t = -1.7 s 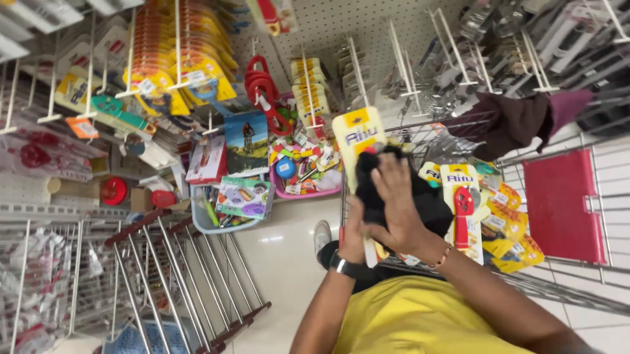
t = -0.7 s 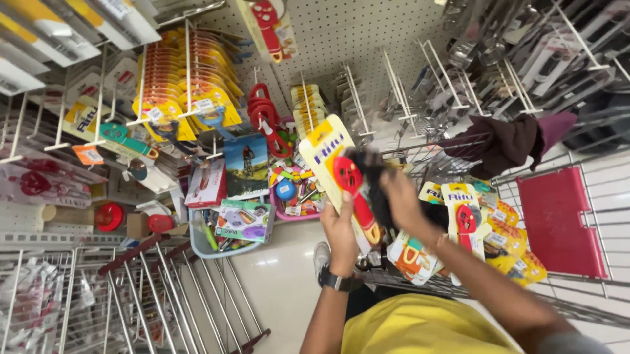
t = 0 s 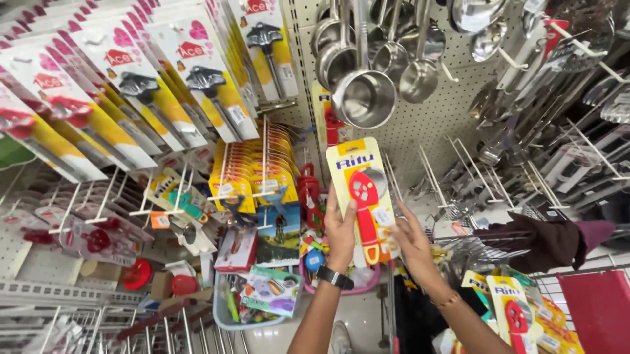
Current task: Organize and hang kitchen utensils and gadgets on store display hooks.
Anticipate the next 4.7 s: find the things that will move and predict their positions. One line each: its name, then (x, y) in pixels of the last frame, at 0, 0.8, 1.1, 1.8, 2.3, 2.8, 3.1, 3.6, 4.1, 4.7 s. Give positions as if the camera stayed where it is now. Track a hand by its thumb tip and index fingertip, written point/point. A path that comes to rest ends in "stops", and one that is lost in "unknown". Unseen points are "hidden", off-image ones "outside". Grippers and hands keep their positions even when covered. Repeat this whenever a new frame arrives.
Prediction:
black cloth: (428, 313) (428, 313) (428, 313) (433, 309) (449, 318) (609, 333) (596, 321) (482, 290) (504, 248) (501, 254)
red pizza cutter on Ritu card: (364, 202) (338, 138) (334, 128) stops
teal pizza cutter on Ritu card: hidden hidden hidden (483, 303) (483, 303) (483, 314) (479, 304) (475, 270) (431, 269) (433, 267)
left hand: (353, 202)/(336, 182) (332, 133)/(324, 116) (341, 153)/(327, 134) (443, 327)/(426, 299) (432, 323)/(426, 311) (480, 298)/(473, 296) (486, 317)/(463, 297) (473, 321)/(464, 304) (443, 286)/(423, 268) (411, 269)/(399, 245)
right hand: (395, 228)/(398, 204) (347, 162)/(360, 137) (351, 182)/(355, 152) (444, 328)/(448, 297) (479, 317)/(470, 303) (608, 328)/(597, 292) (574, 317)/(604, 293) (479, 303)/(476, 279) (501, 239)/(500, 234) (495, 250)/(480, 237)

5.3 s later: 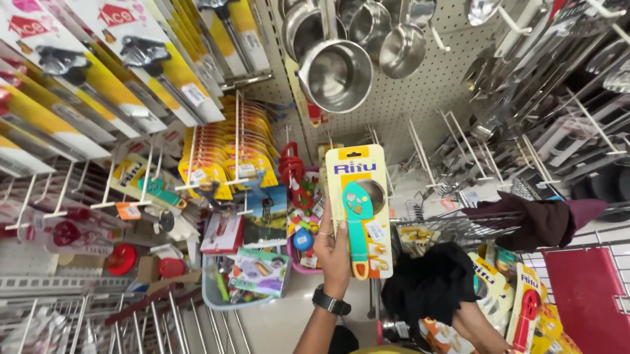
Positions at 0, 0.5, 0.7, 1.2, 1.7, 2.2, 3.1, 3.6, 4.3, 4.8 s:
black cloth: (431, 283) (352, 221) (352, 217) (344, 219) (397, 249) (467, 278) (490, 302) (471, 277) (456, 267) (410, 316)
teal pizza cutter on Ritu card: (360, 211) (331, 156) (333, 152) (319, 141) hidden hidden hidden (315, 122) stops
teal pizza cutter on Ritu card: (486, 285) (486, 285) (486, 285) (486, 285) (486, 285) (486, 285) (466, 276) (429, 264) (420, 225) (355, 187)
left hand: (345, 223)/(330, 200) (307, 172)/(292, 150) (310, 165)/(293, 143) (310, 173)/(294, 153) (374, 269)/(374, 241) (473, 280)/(466, 285) (443, 300)/(448, 284) (425, 284)/(422, 273) (404, 240)/(398, 224) (342, 207)/(338, 197)
right hand: (451, 275)/(434, 268) (357, 206)/(363, 186) (357, 195)/(361, 179) (344, 212)/(345, 202) (411, 242)/(407, 230) (477, 315)/(482, 265) (482, 309)/(461, 293) (460, 258)/(450, 245) (461, 251)/(440, 247) (390, 230)/(385, 209)

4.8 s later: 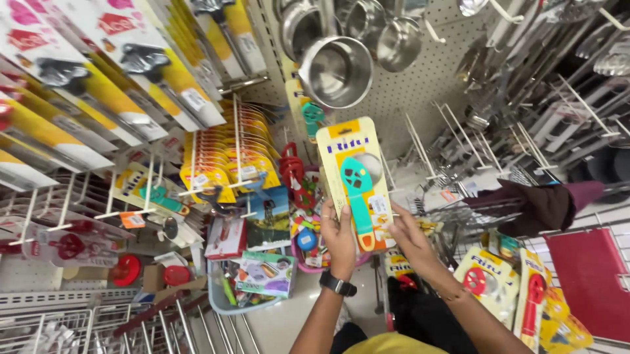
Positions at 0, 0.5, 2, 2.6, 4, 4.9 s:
black cloth: (423, 315) (423, 315) (427, 326) (595, 352) (445, 274) (424, 301)
teal pizza cutter on Ritu card: (356, 185) (327, 140) hidden hidden (322, 118) (322, 118)
red pizza cutter on Ritu card: (482, 285) (482, 285) (482, 285) (481, 287) (440, 216) (403, 209)
left hand: (345, 205)/(341, 195) (313, 157)/(303, 134) (452, 315)/(443, 311) (474, 286)/(458, 283) (434, 248)/(423, 234) (383, 227)/(373, 210)
right hand: (394, 225)/(388, 205) (351, 175)/(352, 161) (458, 328)/(454, 317) (610, 332)/(578, 288) (488, 314)/(475, 293) (476, 283)/(459, 267)

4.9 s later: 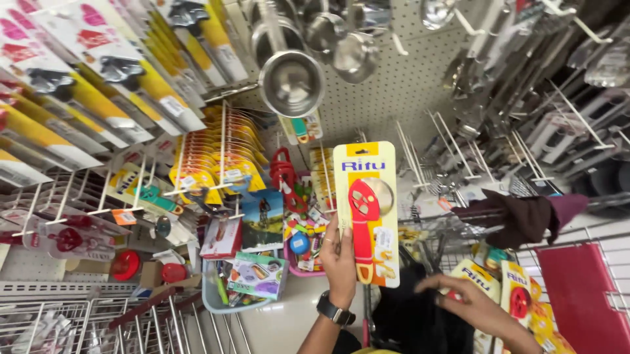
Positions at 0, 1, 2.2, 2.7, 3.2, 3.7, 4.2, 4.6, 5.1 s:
black cloth: (413, 313) (413, 313) (402, 335) outside outside (568, 353) (435, 287) (458, 255) (467, 260)
red pizza cutter on Ritu card: (366, 213) (299, 119) hidden hidden hidden hidden (299, 126) stops
red pizza cutter on Ritu card: (468, 290) (468, 290) (468, 290) (467, 299) (455, 302) (456, 297) (462, 268) (438, 273) (405, 240)
left hand: (347, 231)/(340, 213) (290, 140)/(276, 115) (429, 304)/(419, 301) (453, 290)/(442, 287) (445, 291)/(434, 295) (445, 298)/(439, 295) (438, 315)/(437, 296) (428, 296)/(426, 278) (402, 270)/(394, 252)
right hand: (442, 290)/(427, 274) (311, 157)/(323, 130) (433, 332)/(427, 301) (565, 346)/(553, 317) (589, 325)/(582, 310) (600, 319)/(596, 320) (451, 298)/(449, 269) (464, 240)/(469, 222) (459, 277)/(461, 261)

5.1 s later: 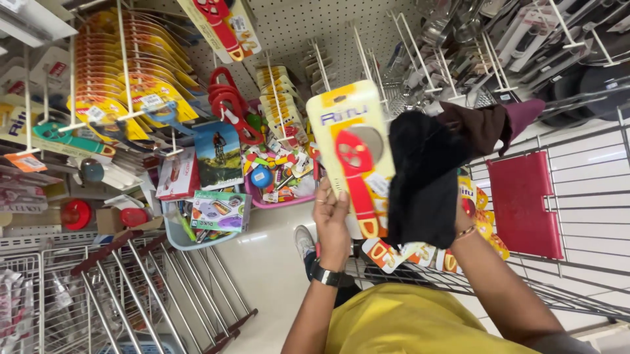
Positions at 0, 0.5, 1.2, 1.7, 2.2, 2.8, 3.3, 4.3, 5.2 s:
black cloth: (425, 179) (387, 215) (316, 163) (282, 116) (316, 184) (429, 224) (536, 236) (412, 173) (364, 245)
red pizza cutter on Ritu card: (354, 162) (319, 139) (229, 79) (219, 29) (228, 40) stops
red pizza cutter on Ritu card: hidden hidden (420, 216) (420, 216) (420, 216) (420, 216) (416, 223) (391, 214) (293, 152)
left hand: (345, 193)/(337, 176) (298, 173)/(294, 159) (199, 103)/(178, 76) (198, 57)/(186, 28) (293, 182)/(285, 151) (401, 202)/(394, 197) (420, 230)/(406, 205) (377, 215)/(375, 204) (273, 152)/(272, 142)
right hand: (410, 196)/(413, 179) (374, 222)/(374, 211) (304, 155)/(307, 145) (270, 102)/(263, 103) (315, 168)/(305, 168) (458, 251)/(462, 224) (619, 245)/(594, 223) (409, 147)/(414, 134) (350, 224)/(363, 184)

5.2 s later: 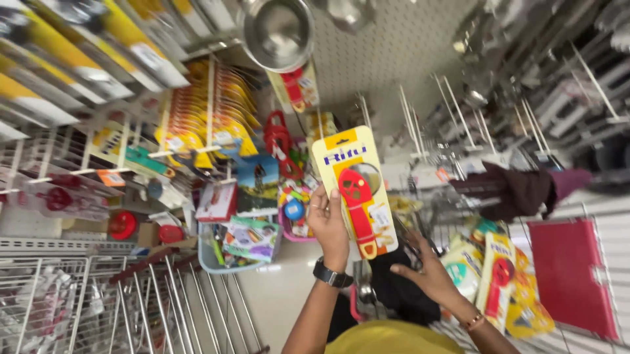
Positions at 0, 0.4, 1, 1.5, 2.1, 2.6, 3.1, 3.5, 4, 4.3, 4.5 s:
black cloth: (402, 290) (388, 277) (388, 277) (388, 277) (388, 277) (388, 277) (388, 277) (419, 291) (495, 300) (553, 293) (518, 282)
red pizza cutter on Ritu card: (354, 194) (294, 133) (279, 113) (277, 71) (278, 51) (288, 64) (288, 64) hidden hidden hidden hidden
left hand: (335, 191)/(333, 182) (274, 124)/(258, 99) (264, 113)/(254, 77) (265, 86)/(257, 35) (271, 64)/(261, 18) (288, 87)/(271, 58) (368, 207)/(363, 188) (404, 266)/(399, 248) (439, 255)/(428, 258) (448, 275)/(433, 271) (444, 272)/(438, 257)
right hand: (393, 267)/(408, 229) (322, 172)/(335, 144) (305, 148)/(320, 127) (304, 104)/(317, 88) (304, 81)/(318, 64) (310, 89)/(331, 71) (366, 199)/(374, 179) (411, 270)/(426, 242) (509, 300)/(508, 282) (556, 297)/(558, 287) (514, 299)/(513, 283)

